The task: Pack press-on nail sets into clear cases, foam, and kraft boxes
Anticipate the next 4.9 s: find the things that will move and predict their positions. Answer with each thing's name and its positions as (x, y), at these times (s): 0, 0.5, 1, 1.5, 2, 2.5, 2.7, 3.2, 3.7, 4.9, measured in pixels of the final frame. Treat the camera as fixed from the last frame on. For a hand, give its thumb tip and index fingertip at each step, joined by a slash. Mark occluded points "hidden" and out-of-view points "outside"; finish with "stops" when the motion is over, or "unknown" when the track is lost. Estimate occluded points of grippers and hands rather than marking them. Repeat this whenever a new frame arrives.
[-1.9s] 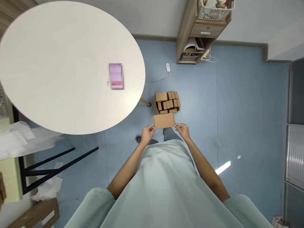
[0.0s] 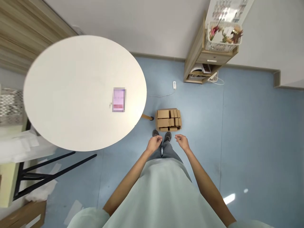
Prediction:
left hand: (162, 140)/(163, 138) (156, 153)/(156, 152) (116, 181)/(119, 176) (32, 226)/(44, 216) outside outside outside outside outside outside
right hand: (175, 136)/(175, 136) (175, 145)/(175, 145) (141, 173)/(145, 170) (49, 222)/(69, 208) outside outside outside outside outside outside

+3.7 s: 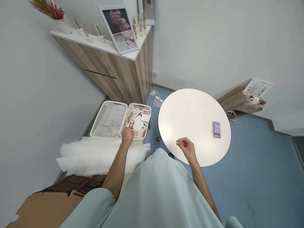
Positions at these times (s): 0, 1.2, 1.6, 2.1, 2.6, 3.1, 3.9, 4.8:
purple press-on nail set card: (131, 125) (198, 138) (193, 138) (189, 139) (188, 143) (183, 139) (188, 143) (187, 140)
left hand: (134, 131)/(134, 129) (198, 140)/(194, 140) (195, 141)/(191, 138) (187, 142)/(180, 135) (186, 145)/(185, 141) (187, 145)/(180, 138) (186, 145)/(179, 139) (183, 137)/(180, 138)
right hand: (177, 141)/(178, 142) (205, 135)/(200, 138) (199, 135)/(196, 137) (194, 137)/(192, 139) (195, 139)/(191, 142) (192, 139)/(189, 140) (193, 139)/(190, 141) (194, 143)/(191, 142)

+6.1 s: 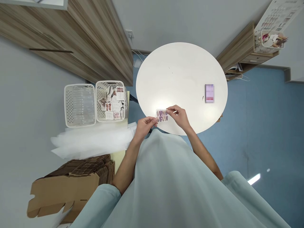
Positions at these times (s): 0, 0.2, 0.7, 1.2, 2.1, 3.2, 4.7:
purple press-on nail set card: (162, 115) (161, 116) (154, 118) (152, 116) hidden (152, 115) (152, 115)
clear hinged plastic case: hidden hidden hidden hidden hidden (114, 111) (166, 121)
left hand: (159, 118)/(157, 122) (157, 118)/(156, 123) (150, 119)/(150, 124) (138, 123)/(140, 122) (86, 120)/(82, 115) (108, 115)/(107, 103) (167, 122)/(164, 113)
right hand: (167, 110)/(166, 111) (163, 112)/(164, 108) (151, 123)/(147, 110) (151, 119)/(148, 109) (122, 116)/(120, 103) (125, 119)/(123, 106) (170, 127)/(172, 122)

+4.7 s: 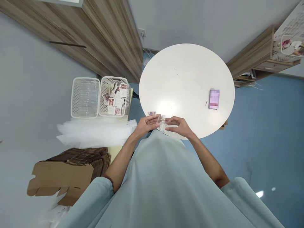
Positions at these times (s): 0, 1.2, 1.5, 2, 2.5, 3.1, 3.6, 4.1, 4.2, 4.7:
purple press-on nail set card: (152, 114) (152, 114) (152, 114) (152, 116) (155, 115) (159, 114) (165, 119) (164, 124) (163, 124) (159, 123)
clear hinged plastic case: (162, 124) (148, 122) (133, 123) (117, 127) (129, 120) (157, 113) (165, 113) (164, 118) (163, 118) (159, 121)
left hand: (161, 125)/(161, 115) (144, 126)/(144, 113) (130, 128)/(131, 117) (115, 133)/(116, 122) (126, 126)/(128, 115) (154, 119)/(154, 108) (161, 119)/(160, 108) (160, 123)/(160, 112) (159, 123)/(159, 113) (152, 116)/(156, 112)
right hand: (165, 130)/(168, 125) (152, 114)/(155, 117) (150, 113)/(151, 111) (153, 118)/(154, 112) (156, 114)/(158, 113) (161, 113)/(164, 111) (166, 117)/(166, 115) (171, 103)/(171, 109) (170, 103)/(170, 108) (166, 118)/(167, 117)

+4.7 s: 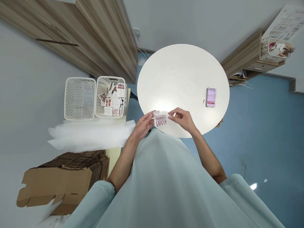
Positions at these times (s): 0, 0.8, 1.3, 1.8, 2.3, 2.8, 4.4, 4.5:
purple press-on nail set card: (161, 121) (161, 119) (158, 118) (152, 116) (149, 117) (143, 119) hidden hidden
clear hinged plastic case: (161, 119) (161, 120) (158, 118) (152, 116) (149, 117) (143, 119) hidden hidden
white foam sheet: hidden hidden hidden hidden hidden (85, 135) (153, 106) (160, 104)
left hand: (153, 114)/(157, 111) (156, 118)/(156, 110) (155, 122)/(152, 118) (150, 118)/(148, 116) (136, 124)/(135, 121) (105, 138)/(102, 135) (149, 110)/(150, 108) (161, 109)/(161, 110)
right hand: (168, 116)/(169, 115) (166, 123)/(167, 127) (161, 122)/(163, 126) (156, 119)/(157, 123) (152, 118)/(154, 122) (127, 126)/(129, 128) (167, 102)/(166, 104) (175, 102)/(174, 104)

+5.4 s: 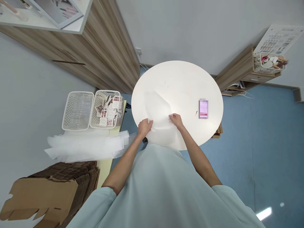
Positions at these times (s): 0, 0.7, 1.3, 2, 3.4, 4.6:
purple press-on nail set card: hidden hidden hidden (147, 126) (166, 128) hidden
clear hinged plastic case: hidden hidden hidden (147, 126) (166, 127) (164, 131)
white foam sheet: (161, 117) (164, 119) (161, 115) (168, 117) (170, 115) (165, 111)
left hand: (152, 120)/(150, 125) (154, 119)/(151, 123) (150, 126)/(149, 129) (147, 130)/(148, 122) (162, 132)/(167, 123) (158, 127)/(158, 128)
right hand: (169, 115)/(170, 118) (172, 126)/(175, 129) (170, 114)/(172, 115) (178, 127)/(180, 125) (182, 134)/(181, 136) (168, 128)/(170, 129)

